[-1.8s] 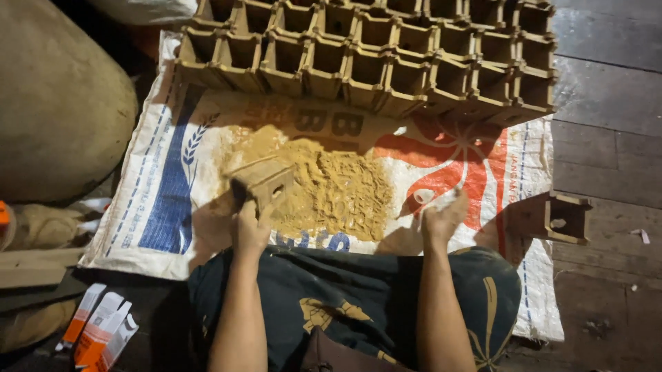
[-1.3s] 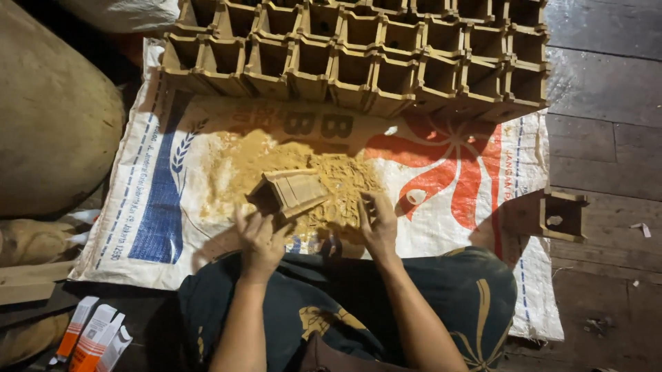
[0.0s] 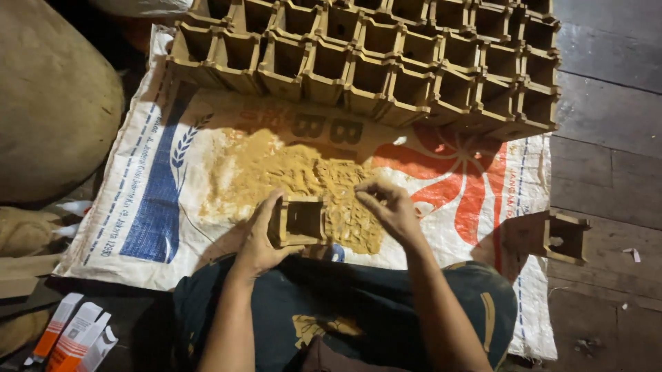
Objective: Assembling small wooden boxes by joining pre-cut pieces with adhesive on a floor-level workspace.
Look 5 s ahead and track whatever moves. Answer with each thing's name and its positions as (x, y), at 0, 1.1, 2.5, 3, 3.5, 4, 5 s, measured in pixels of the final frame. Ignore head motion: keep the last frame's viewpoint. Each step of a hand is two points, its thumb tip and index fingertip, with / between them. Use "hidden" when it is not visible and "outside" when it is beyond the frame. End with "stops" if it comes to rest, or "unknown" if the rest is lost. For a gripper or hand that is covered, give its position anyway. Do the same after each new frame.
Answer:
small wooden box: (299, 222) (299, 227) (312, 231) (300, 217) (309, 220) (300, 220) (302, 215)
left hand: (306, 251)/(284, 191) (304, 256)/(287, 197) (302, 249)/(306, 205) (299, 241)/(279, 195) (316, 239)/(291, 198) (298, 222)/(297, 197) (307, 235)/(280, 193)
right hand: (355, 197)/(355, 189) (324, 206)/(328, 199) (309, 211)/(316, 205) (331, 210)/(336, 195) (348, 194)/(351, 197) (303, 206)/(305, 205) (358, 213)/(355, 207)

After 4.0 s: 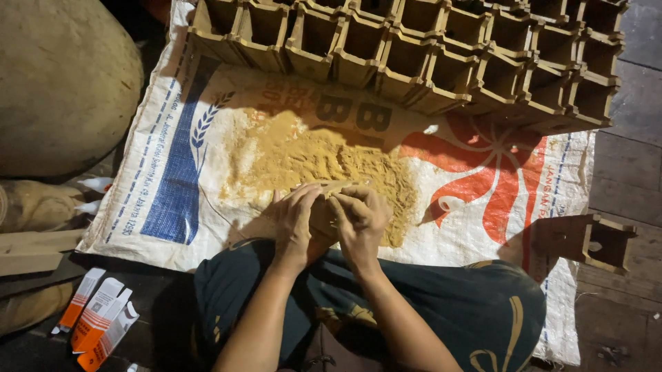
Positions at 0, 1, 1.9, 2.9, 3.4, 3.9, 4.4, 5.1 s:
left hand: (323, 213)/(325, 188) (331, 226)/(305, 181) (329, 228)/(316, 185) (325, 230)/(314, 186) (335, 232)/(310, 183) (330, 230)/(307, 182) (331, 227)/(317, 185) (327, 226)/(308, 181)
right hand: (331, 197)/(333, 196) (383, 204)/(381, 198) (339, 199)/(341, 200) (331, 216)/(316, 199) (370, 203)/(363, 197) (364, 215)/(365, 220) (336, 196)/(338, 196) (335, 211)/(314, 205)

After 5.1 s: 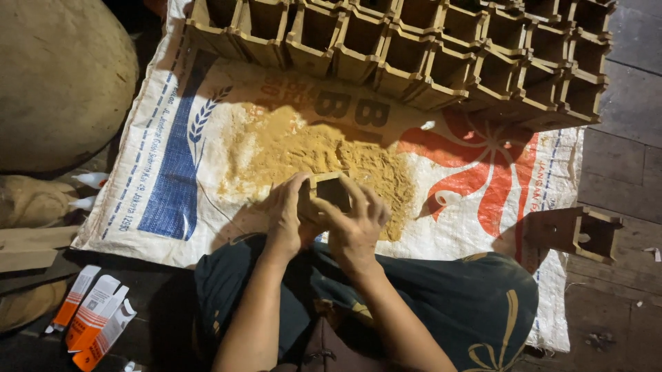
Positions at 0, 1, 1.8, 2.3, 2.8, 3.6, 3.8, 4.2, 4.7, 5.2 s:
right hand: (335, 206)/(315, 200) (368, 216)/(370, 212) (345, 209)/(351, 202) (347, 195)/(351, 193) (363, 215)/(369, 216) (312, 228)/(322, 221) (318, 219)/(323, 211) (353, 200)/(351, 199) (373, 214)/(376, 215) (349, 209)/(352, 201)

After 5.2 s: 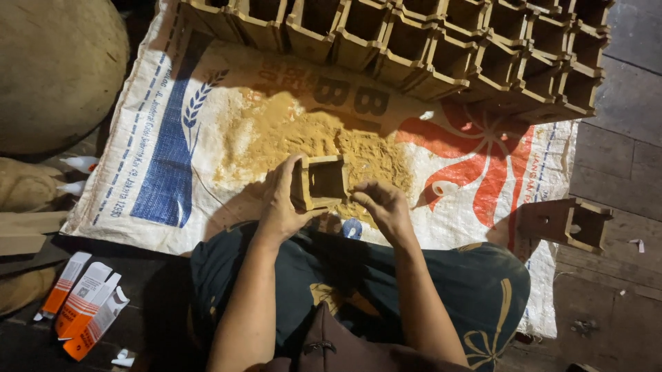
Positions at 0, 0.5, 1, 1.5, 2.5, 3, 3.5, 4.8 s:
small white glue bottle: (439, 190) (439, 190) (439, 190) (440, 191) (367, 214) stops
right hand: (348, 196)/(351, 188) (337, 206)/(351, 183) (353, 189)/(355, 182) (434, 183)/(437, 186) (369, 216)/(371, 208) stops

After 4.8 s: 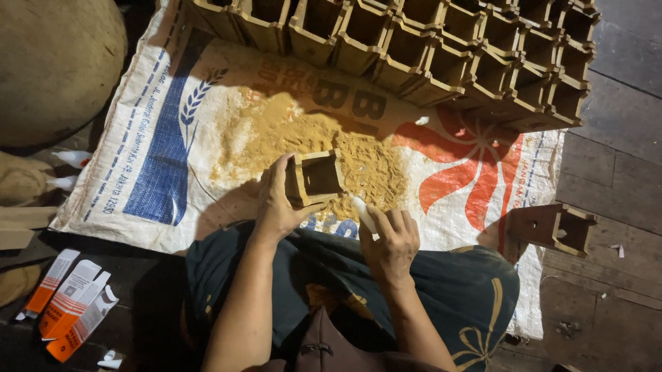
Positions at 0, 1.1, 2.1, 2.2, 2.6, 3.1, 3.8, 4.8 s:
small wooden box: (316, 178) (325, 187) (325, 187) (325, 188) (324, 189) (322, 189) stops
small white glue bottle: (364, 214) (365, 187) (369, 187) (360, 189) (333, 191) (330, 191) (337, 224) (333, 225)
left hand: (325, 208)/(293, 152) (323, 217)/(306, 158) (324, 217)/(307, 159) (321, 213)/(308, 160) (315, 207)/(310, 163) (314, 211)/(311, 162) (321, 216)/(303, 158) (313, 215)/(300, 159)
right hand: (368, 215)/(368, 211) (368, 190)/(369, 185) (370, 192)/(373, 187) (362, 194)/(365, 187) (335, 194)/(339, 188) (334, 194)/(336, 190) (336, 227)/(338, 219) (337, 230)/(334, 220)

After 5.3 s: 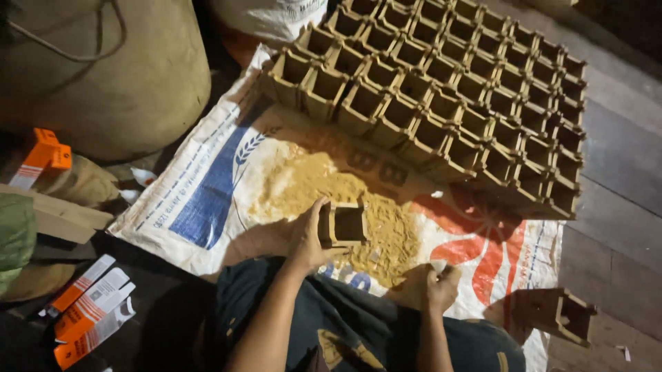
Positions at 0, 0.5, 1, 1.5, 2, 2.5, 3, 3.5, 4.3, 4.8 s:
small wooden box: (343, 224) (328, 215) (352, 237) (519, 243) (546, 233) (568, 233) (550, 241) (540, 242) (549, 229) (543, 227)
left hand: (346, 250)/(325, 198) (342, 236)/(317, 200) (355, 265)/(336, 208) (329, 226)/(320, 203) (321, 227)/(311, 200) (312, 227)/(304, 201) (314, 230)/(308, 203) (322, 227)/(315, 202) (324, 226)/(315, 201) (330, 226)/(323, 204)
right hand: (435, 268)/(444, 269) (436, 271)/(464, 271) (366, 253)/(365, 256) (515, 255)/(520, 262) (547, 243)/(549, 248) (597, 266)/(576, 265) (580, 252)/(574, 256) (575, 252)/(568, 248) (540, 227)/(535, 235) (581, 302)/(604, 312)

